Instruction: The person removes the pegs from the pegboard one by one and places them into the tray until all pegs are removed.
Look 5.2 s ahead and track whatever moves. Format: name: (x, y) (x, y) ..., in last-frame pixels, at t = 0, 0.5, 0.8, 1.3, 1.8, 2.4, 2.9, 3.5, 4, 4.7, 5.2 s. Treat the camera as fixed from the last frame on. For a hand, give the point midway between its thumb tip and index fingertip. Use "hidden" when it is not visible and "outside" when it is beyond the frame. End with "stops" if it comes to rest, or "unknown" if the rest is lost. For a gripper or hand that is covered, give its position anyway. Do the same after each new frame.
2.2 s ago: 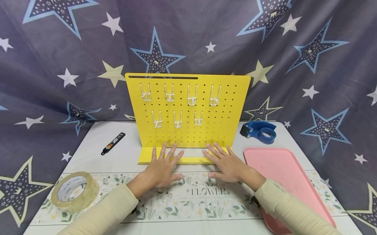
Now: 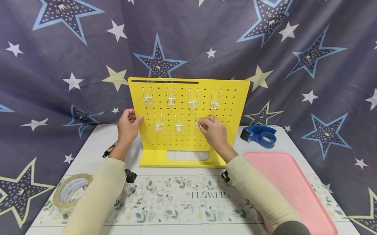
white wire peg hook: (199, 123) (199, 122) (198, 122) (203, 124) (227, 138) (253, 155) (255, 161) stops
right hand: (195, 124) (195, 123) (195, 123) (200, 127) (224, 140) (248, 153) (251, 159) (251, 160) (256, 150) (229, 131) (199, 129)

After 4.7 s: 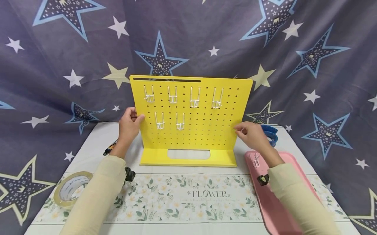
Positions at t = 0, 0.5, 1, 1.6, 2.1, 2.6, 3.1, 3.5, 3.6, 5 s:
white wire peg hook: (180, 123) (180, 123) (180, 123) (180, 123) (180, 123) (180, 122) (184, 123) (201, 124) (204, 125) (267, 141)
right hand: (231, 130) (201, 128) (179, 126) (176, 125) (176, 124) (177, 124) (180, 125) (197, 127) (200, 128) (265, 142)

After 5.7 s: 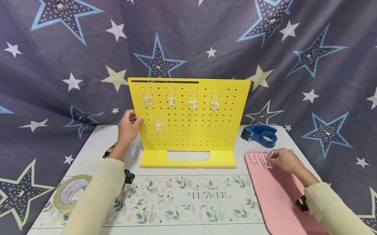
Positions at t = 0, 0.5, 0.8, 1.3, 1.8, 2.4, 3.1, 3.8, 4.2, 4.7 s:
right hand: (263, 159) (262, 163) (263, 163) (266, 158) (265, 138) (229, 133) (175, 132) (155, 126) stops

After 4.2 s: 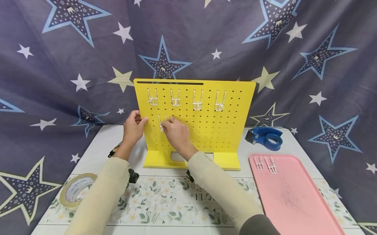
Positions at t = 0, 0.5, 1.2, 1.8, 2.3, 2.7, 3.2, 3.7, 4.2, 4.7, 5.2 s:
white wire peg hook: (163, 123) (162, 124) (162, 123) (179, 125) (208, 130) (227, 135) (257, 142) (282, 143) (283, 161) (282, 166) (283, 166)
right hand: (159, 125) (159, 125) (158, 125) (174, 126) (204, 131) (224, 137) (253, 142) (278, 144) (278, 159) (277, 165) (278, 165)

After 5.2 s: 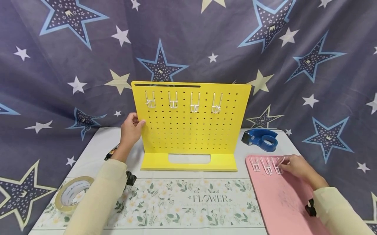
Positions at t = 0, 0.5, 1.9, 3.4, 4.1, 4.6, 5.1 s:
white wire peg hook: (217, 104) (217, 104) (217, 104) (218, 104) (245, 111) (273, 120) (290, 143)
right hand: (273, 166) (281, 150) (217, 108) (212, 106) (242, 114) (269, 122) (286, 145)

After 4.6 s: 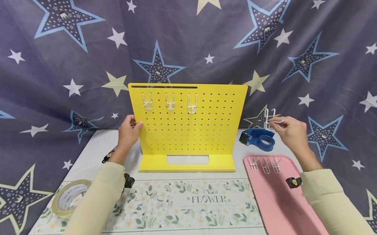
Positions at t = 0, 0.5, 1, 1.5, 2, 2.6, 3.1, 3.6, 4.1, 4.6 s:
white wire peg hook: (270, 119) (287, 142) (288, 163) (288, 167) stops
right hand: (265, 122) (283, 144) (282, 163) (283, 168) (285, 166) (292, 151) (275, 132) (243, 118) (215, 110) (196, 107)

